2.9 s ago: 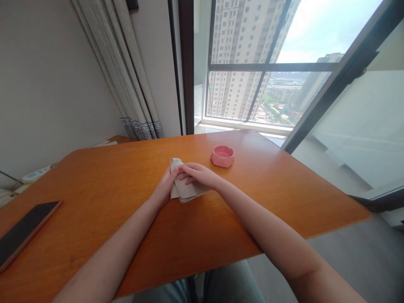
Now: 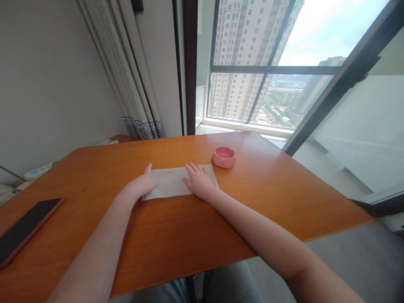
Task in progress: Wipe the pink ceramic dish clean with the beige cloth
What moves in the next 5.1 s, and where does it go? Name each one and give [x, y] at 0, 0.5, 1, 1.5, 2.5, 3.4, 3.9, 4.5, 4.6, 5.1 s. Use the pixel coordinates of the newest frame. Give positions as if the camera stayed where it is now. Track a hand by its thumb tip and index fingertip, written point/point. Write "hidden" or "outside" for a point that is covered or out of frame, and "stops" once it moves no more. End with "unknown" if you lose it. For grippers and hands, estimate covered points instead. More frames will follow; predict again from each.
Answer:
beige cloth: [177, 182] [172, 183] [177, 178] [186, 186] [240, 180] [247, 180] stops
pink ceramic dish: [224, 157] [224, 157] [224, 157] [224, 157] [224, 157] [224, 157] [222, 156] [207, 149] [195, 154] [148, 156]
left hand: [155, 182]/[149, 165] [164, 166]/[161, 154] [195, 186]/[201, 178] [182, 172]/[184, 179] [185, 175]/[181, 183] [182, 185]/[187, 182] [187, 183]/[184, 187] [185, 178]/[189, 172] [184, 177]/[191, 167] [155, 171]/[152, 170]
right hand: [185, 179]/[187, 165] [182, 182]/[182, 170] [199, 160]/[195, 161] [190, 168]/[191, 159] [234, 174]/[242, 177] [181, 182]/[172, 177] [223, 156]/[225, 151] [205, 161]/[209, 161] [195, 167]/[198, 167] [185, 174]/[180, 161]

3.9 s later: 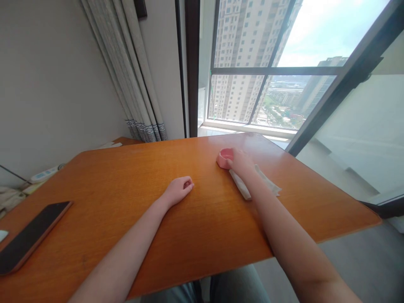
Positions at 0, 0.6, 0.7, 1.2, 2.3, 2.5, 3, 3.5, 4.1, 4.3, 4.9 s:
beige cloth: [255, 183] [255, 183] [255, 183] [255, 183] [243, 184] [225, 185] [194, 193] [107, 222] [94, 224] stops
pink ceramic dish: [227, 158] [213, 151] [201, 157] [155, 159] [116, 176] stops
left hand: [194, 185]/[190, 189] [191, 181]/[195, 175] [190, 179]/[198, 169] [162, 174]/[159, 172] [129, 180]/[123, 176] [129, 176]/[121, 172] [190, 204]/[190, 198] [111, 210]/[105, 207] [195, 184]/[195, 184] [197, 181]/[201, 178] [197, 181]/[202, 178]
right hand: [228, 158]/[230, 153] [211, 163]/[215, 164] [201, 169]/[204, 169] [192, 177]/[187, 163] [241, 176]/[243, 176] [226, 176]/[228, 179] [206, 170]/[204, 164] [199, 179]/[195, 177] [199, 179]/[193, 173] [197, 180]/[191, 173] [198, 179]/[190, 173]

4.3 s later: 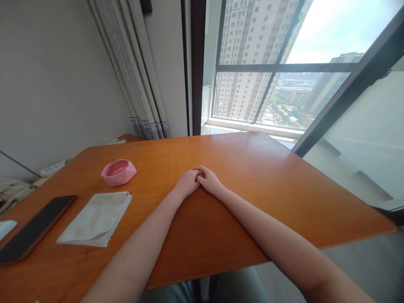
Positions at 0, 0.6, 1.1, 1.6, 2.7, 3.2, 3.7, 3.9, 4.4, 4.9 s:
beige cloth: [97, 219] [97, 219] [97, 219] [97, 219] [97, 219] [106, 215] [109, 212] [127, 193] [203, 162] [195, 172]
pink ceramic dish: [119, 173] [119, 173] [119, 172] [140, 162] [192, 173] stops
left hand: [198, 179]/[202, 177] [199, 179]/[204, 176] [139, 169]/[129, 164] [150, 166]/[148, 162] [190, 181]/[194, 170] [97, 213]/[94, 196] [97, 202]/[86, 208] [123, 180]/[117, 181] [187, 151]/[186, 154] [186, 169]/[183, 164]
right hand: [198, 178]/[192, 171] [199, 178]/[192, 171] [198, 176]/[192, 165] [200, 167]/[195, 166] [201, 169]/[195, 166] [201, 167]/[195, 167] [204, 163]/[196, 166] [205, 162]/[201, 160] [220, 147]/[201, 154] [204, 175]/[199, 176]

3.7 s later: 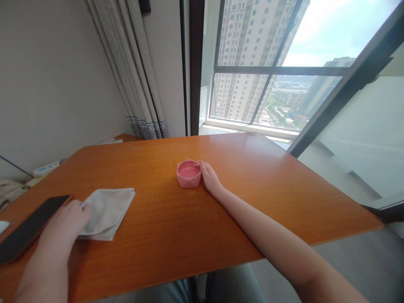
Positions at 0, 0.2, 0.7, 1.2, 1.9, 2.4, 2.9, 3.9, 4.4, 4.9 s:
beige cloth: [105, 212] [124, 193] [200, 162] [192, 172] [190, 170] [193, 173] [189, 177] stops
pink ceramic dish: [189, 173] [189, 173] [189, 173] [188, 172] [186, 165] [186, 160] [184, 162] [186, 162] [184, 161] [183, 161]
left hand: [93, 202]/[82, 209] [120, 180]/[114, 181] [184, 151]/[183, 154] [183, 169]/[180, 164] unknown
right hand: [201, 163]/[193, 166] [202, 162]/[199, 160] [217, 147]/[199, 154] [201, 175]/[196, 176] [188, 173]/[188, 177] [193, 172]/[194, 177] [189, 177]/[189, 179] stops

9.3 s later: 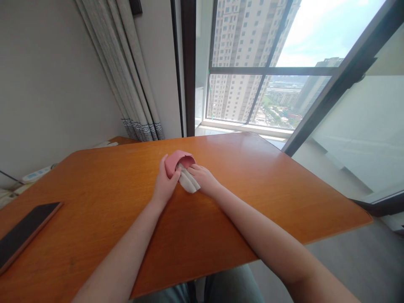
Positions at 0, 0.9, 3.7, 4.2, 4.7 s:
left hand: [180, 169]/[170, 157] [175, 168]/[170, 161] [177, 164]/[178, 165] [172, 164]/[170, 167] [171, 163]/[175, 162]

